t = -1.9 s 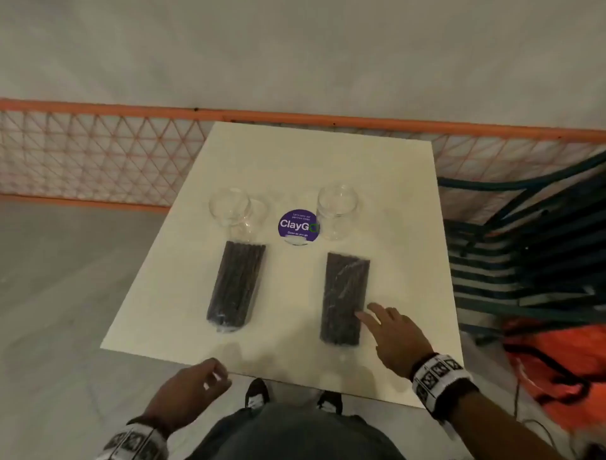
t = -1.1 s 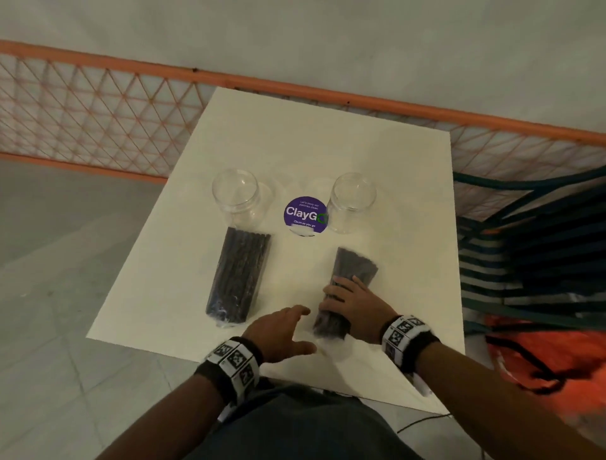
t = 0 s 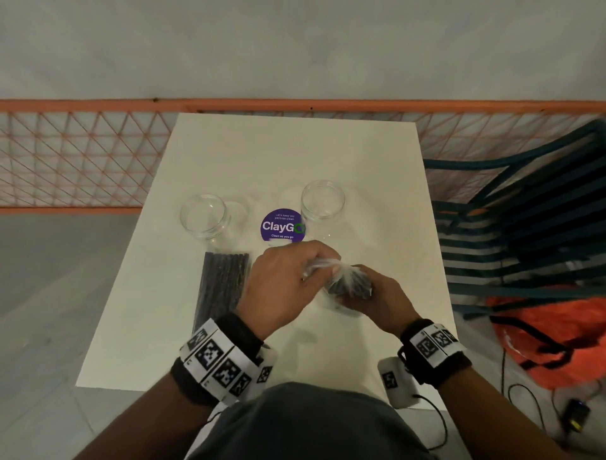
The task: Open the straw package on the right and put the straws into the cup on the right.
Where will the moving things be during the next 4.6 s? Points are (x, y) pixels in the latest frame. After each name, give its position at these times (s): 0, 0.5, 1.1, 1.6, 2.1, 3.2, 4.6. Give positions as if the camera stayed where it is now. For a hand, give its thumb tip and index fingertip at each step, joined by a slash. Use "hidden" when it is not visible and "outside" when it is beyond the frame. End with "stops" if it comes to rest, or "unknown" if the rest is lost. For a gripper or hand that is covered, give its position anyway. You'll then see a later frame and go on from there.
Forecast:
bundle of thin black straws: (348, 285) (341, 286) (349, 272) (336, 288) (334, 293) (343, 281) (350, 292)
clear plastic straw bag: (346, 281) (345, 275) (347, 262) (338, 273) (337, 274) (326, 284) (344, 301)
left hand: (336, 263)/(336, 262) (354, 255)/(361, 242) (359, 236)/(345, 239) (356, 242)/(350, 225) (360, 216)/(344, 238) (330, 300)/(323, 289) (361, 324)/(349, 272)
right hand: (338, 299)/(340, 274) (317, 292)/(346, 251) (378, 254)/(390, 235) (319, 302)/(341, 260) (321, 312)/(338, 268) (330, 301)/(343, 270) (337, 310)/(345, 286)

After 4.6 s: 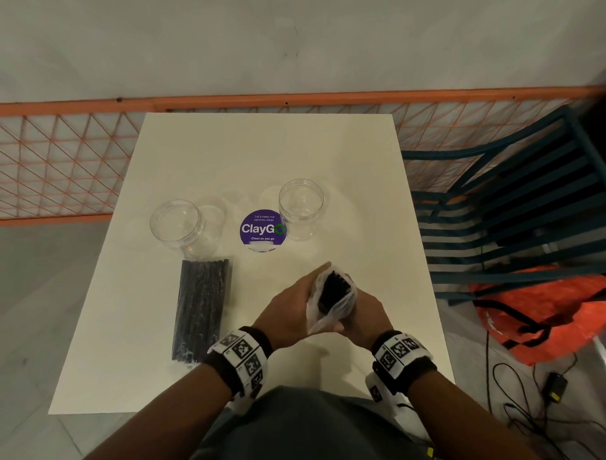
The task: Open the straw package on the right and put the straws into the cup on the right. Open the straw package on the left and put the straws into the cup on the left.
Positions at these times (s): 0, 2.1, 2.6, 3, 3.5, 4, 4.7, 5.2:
bundle of thin black straws: (333, 294) hidden (326, 162) (325, 137) (317, 171) (312, 186) stops
clear plastic straw bag: (328, 304) hidden (338, 141) (331, 127) (327, 150) (354, 138) (418, 180) (333, 284)

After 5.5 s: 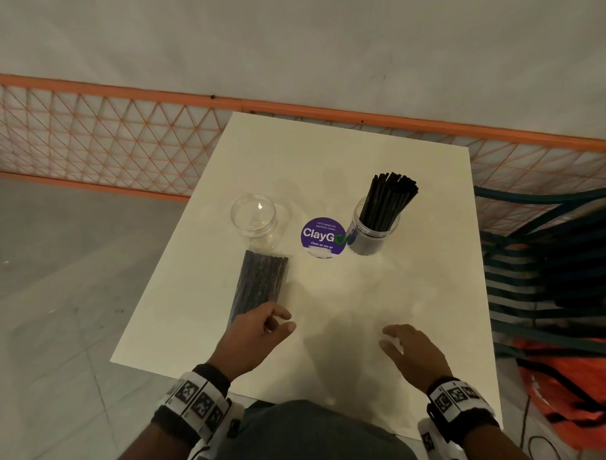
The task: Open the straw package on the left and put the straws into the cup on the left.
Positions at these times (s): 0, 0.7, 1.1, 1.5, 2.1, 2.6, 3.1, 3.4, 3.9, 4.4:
bundle of thick black straws: (259, 286) (259, 286) (254, 295) (255, 279) (271, 280) (255, 283) (261, 283) (252, 278) (257, 279) (265, 274)
clear plastic straw bag: (259, 286) (259, 286) (254, 295) (252, 288) (265, 281) (253, 275) (258, 276) (247, 272) (254, 269) (286, 259)
left hand: (292, 322)/(288, 318) (222, 333)/(222, 297) (247, 349)/(231, 329) (224, 317)/(218, 310) (246, 287)/(243, 291) (237, 245)/(244, 250) (238, 245)/(242, 254) (232, 250)/(232, 261) (242, 244)/(235, 258) (241, 312)/(236, 237)
right hand: (382, 341)/(382, 331) (291, 348)/(285, 331) (258, 343)/(239, 314) (254, 313)/(255, 276) (269, 293)/(283, 263) (285, 271)/(307, 241) (256, 295)/(289, 247) (301, 273)/(310, 255) (232, 314)/(257, 244) (235, 294)/(262, 262)

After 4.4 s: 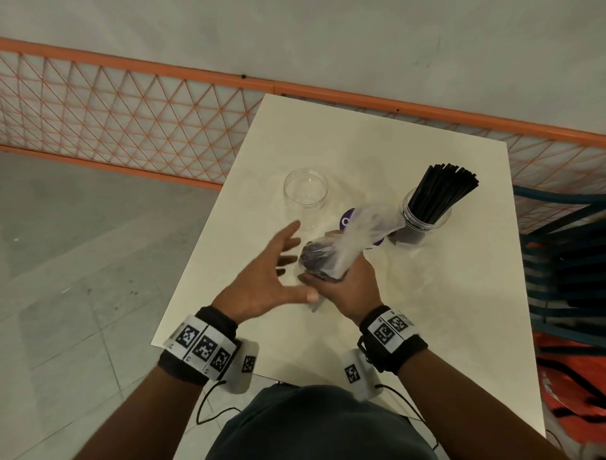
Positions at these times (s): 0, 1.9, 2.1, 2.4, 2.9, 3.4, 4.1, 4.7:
bundle of thick black straws: (321, 261) hidden (320, 279) (323, 279) (322, 269) (314, 251) (302, 160) (327, 132)
clear plastic straw bag: (343, 247) hidden (320, 290) (315, 294) (316, 284) (314, 265) (291, 160) (339, 119)

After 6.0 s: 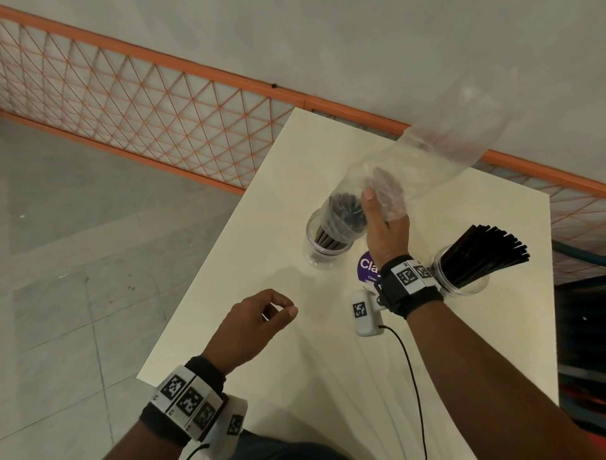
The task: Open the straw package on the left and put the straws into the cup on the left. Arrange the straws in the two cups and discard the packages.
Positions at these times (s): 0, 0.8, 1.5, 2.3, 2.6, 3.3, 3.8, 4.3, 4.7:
bundle of thick black straws: (341, 221) (341, 221) (341, 221) (356, 219) (356, 217) (353, 211) (346, 217) (349, 222) (347, 226)
clear plastic straw bag: (417, 161) (485, 232) (401, 398) stops
left hand: (296, 307)/(292, 309) (299, 319)/(294, 319) (333, 330)/(315, 309) (374, 245)/(360, 192) (369, 236)/(361, 203) (364, 223)/(357, 199) (357, 231)/(349, 207) (364, 247)/(342, 183) (474, 302)/(463, 256)
right hand: (369, 192)/(375, 177) (462, 235)/(456, 230) (371, 394)/(390, 350) (377, 244)/(366, 210) (367, 236)/(367, 213) (347, 209)/(371, 185) (341, 220)/(370, 186) (361, 224)/(389, 189) (545, 226)/(545, 209)

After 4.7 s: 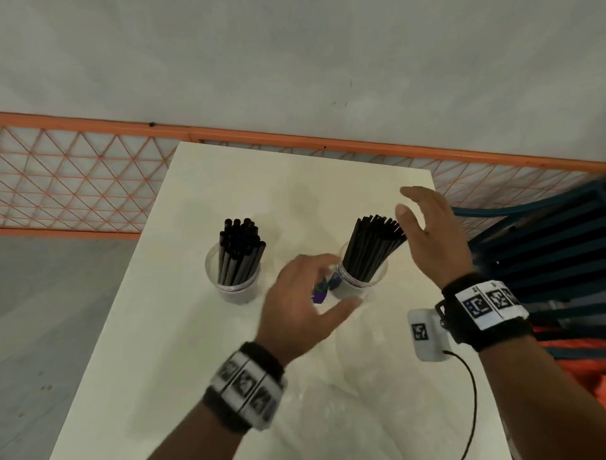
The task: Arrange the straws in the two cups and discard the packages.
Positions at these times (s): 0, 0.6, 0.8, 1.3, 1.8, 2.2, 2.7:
bundle of thin black straws: (368, 251) (391, 250) (389, 250) (384, 247) (390, 245) (379, 258) (379, 258)
left hand: (357, 298)/(338, 257) (399, 263)/(385, 238) (401, 262)/(382, 240) (393, 262)/(384, 235) (402, 268)/(384, 223) (367, 275)/(341, 233) (324, 443)/(322, 395)
right hand: (401, 207)/(401, 191) (390, 242)/(403, 224) (396, 240)/(407, 224) (382, 245)/(400, 216) (381, 244)/(402, 212) (443, 243)/(457, 217) (397, 430)/(378, 393)

